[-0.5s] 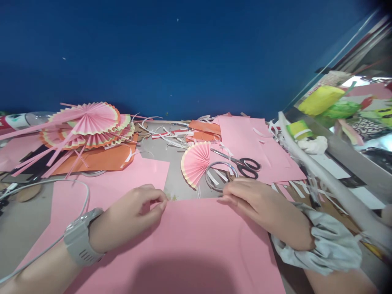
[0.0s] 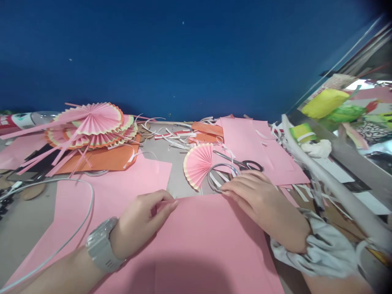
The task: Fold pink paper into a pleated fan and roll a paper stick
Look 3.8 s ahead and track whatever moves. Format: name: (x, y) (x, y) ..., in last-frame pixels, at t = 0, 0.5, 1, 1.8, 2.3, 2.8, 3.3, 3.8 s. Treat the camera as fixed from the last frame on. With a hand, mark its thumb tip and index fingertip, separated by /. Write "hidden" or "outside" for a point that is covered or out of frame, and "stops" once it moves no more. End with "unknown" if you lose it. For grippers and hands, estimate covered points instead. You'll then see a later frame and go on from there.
large pink paper sheet: (211, 243) (208, 236) (208, 228) (219, 227) (216, 209) (205, 169) (200, 173) (198, 205)
left hand: (175, 206)/(175, 210) (169, 198)/(170, 205) (167, 193)/(166, 202) (168, 195)/(174, 201) (174, 202)/(173, 198) (159, 182)/(153, 191) (158, 180)/(143, 151) (136, 171)/(146, 168)
right hand: (227, 192)/(224, 195) (236, 189)/(223, 191) (254, 170)/(244, 167) (257, 172)/(255, 173) (267, 168)/(264, 167) (241, 179)/(241, 189) (241, 183)/(244, 190) (244, 204)/(230, 188)

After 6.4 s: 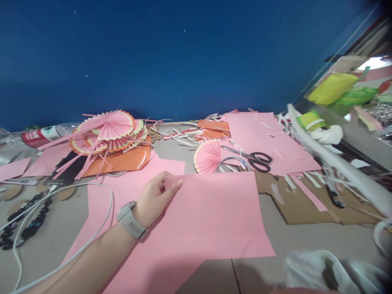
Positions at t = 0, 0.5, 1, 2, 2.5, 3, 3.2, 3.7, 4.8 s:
large pink paper sheet: (213, 215) (215, 215) (214, 225) (202, 228) (212, 223) (204, 222) (203, 229) (200, 245) (202, 239)
left hand: (180, 183)/(176, 188) (180, 183)/(175, 189) (181, 183)/(176, 194) (169, 175)/(166, 206) (177, 190)/(178, 170) (165, 196)/(167, 181) (173, 201)/(180, 192) (186, 203)/(180, 217) (181, 187)/(168, 200)

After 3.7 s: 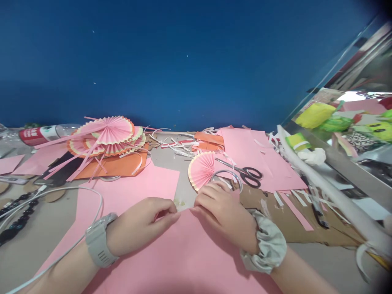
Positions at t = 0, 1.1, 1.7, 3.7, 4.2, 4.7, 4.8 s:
large pink paper sheet: (187, 257) (190, 252) (195, 238) (196, 195) (190, 198) (199, 188) (202, 188)
left hand: (177, 213)/(170, 227) (173, 196)/(159, 209) (158, 183)/(151, 191) (146, 168)/(151, 173) (141, 167)/(140, 178) (151, 173)/(149, 184) (152, 173)/(150, 183)
right hand: (193, 207)/(199, 212) (207, 190)/(220, 203) (223, 178)/(233, 189) (251, 163)/(250, 174) (245, 166)/(250, 181) (250, 165)/(249, 176) (250, 164)/(251, 177)

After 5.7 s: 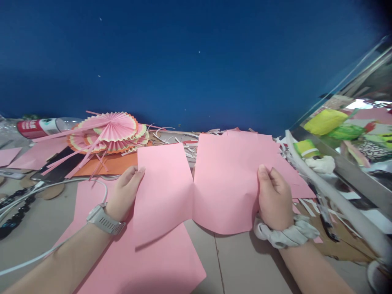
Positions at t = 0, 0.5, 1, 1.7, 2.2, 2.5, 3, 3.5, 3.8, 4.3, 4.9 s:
large pink paper sheet: (214, 185) (217, 182) (221, 175) (230, 170) (235, 169) (213, 178) (188, 164) (199, 193) (201, 200) (198, 235) (195, 251)
left hand: (147, 169)/(146, 176) (153, 173)/(149, 179) (145, 170)/(145, 173) (147, 168)/(144, 175) (146, 170)/(140, 171) (164, 190)/(160, 186) (160, 180)/(158, 187) (192, 233)/(193, 187) (188, 226)/(186, 200) (161, 185)/(184, 188) (190, 226)/(188, 227)
right hand: (261, 170)/(264, 185) (255, 170)/(255, 171) (245, 172)/(239, 164) (257, 170)/(271, 187) (262, 167)/(271, 183) (243, 176)/(239, 179) (220, 195)/(217, 196) (219, 217)/(220, 219) (232, 210)/(234, 210) (227, 183)/(225, 168) (203, 210)/(209, 215)

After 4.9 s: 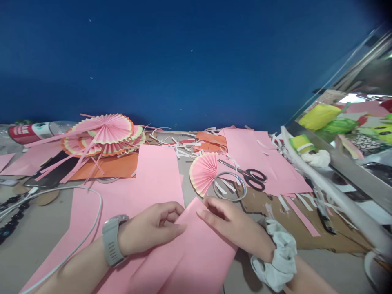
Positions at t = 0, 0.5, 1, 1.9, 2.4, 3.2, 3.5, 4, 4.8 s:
large pink paper sheet: (193, 252) (187, 256) (188, 257) (186, 259) (186, 260) (194, 264) (190, 263) (191, 263) (190, 266)
left hand: (188, 226)/(186, 227) (186, 209)/(181, 223) (186, 208)/(179, 223) (184, 209)/(177, 224) (183, 208)/(177, 223) (183, 212)/(175, 227) (184, 211)/(174, 224) (182, 209)/(173, 223) (185, 210)/(176, 224)
right hand: (200, 209)/(207, 214) (194, 215)/(211, 225) (193, 218)/(207, 230) (192, 217)/(203, 230) (190, 217)/(205, 229) (194, 224)/(203, 230) (193, 221)/(209, 227) stops

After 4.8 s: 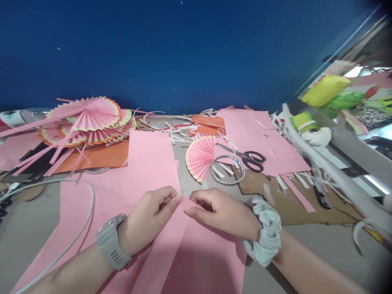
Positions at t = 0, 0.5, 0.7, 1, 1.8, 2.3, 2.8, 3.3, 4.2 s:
large pink paper sheet: (187, 250) (187, 250) (187, 250) (187, 249) (192, 241) (195, 232) (198, 223) (202, 215) (206, 223)
left hand: (180, 196)/(172, 211) (180, 195)/(169, 209) (179, 195)/(171, 209) (181, 195)/(172, 210) (183, 197)/(173, 210) (182, 195)/(170, 209) (176, 192)/(166, 203) (170, 185)/(166, 194) (176, 197)/(173, 206)
right hand: (187, 205)/(208, 212) (186, 203)/(208, 209) (187, 203)/(208, 209) (188, 198)/(207, 208) (197, 190)/(217, 201) (208, 179)/(226, 192) (217, 166)/(226, 181) (226, 160)/(233, 173) (219, 168)/(230, 180)

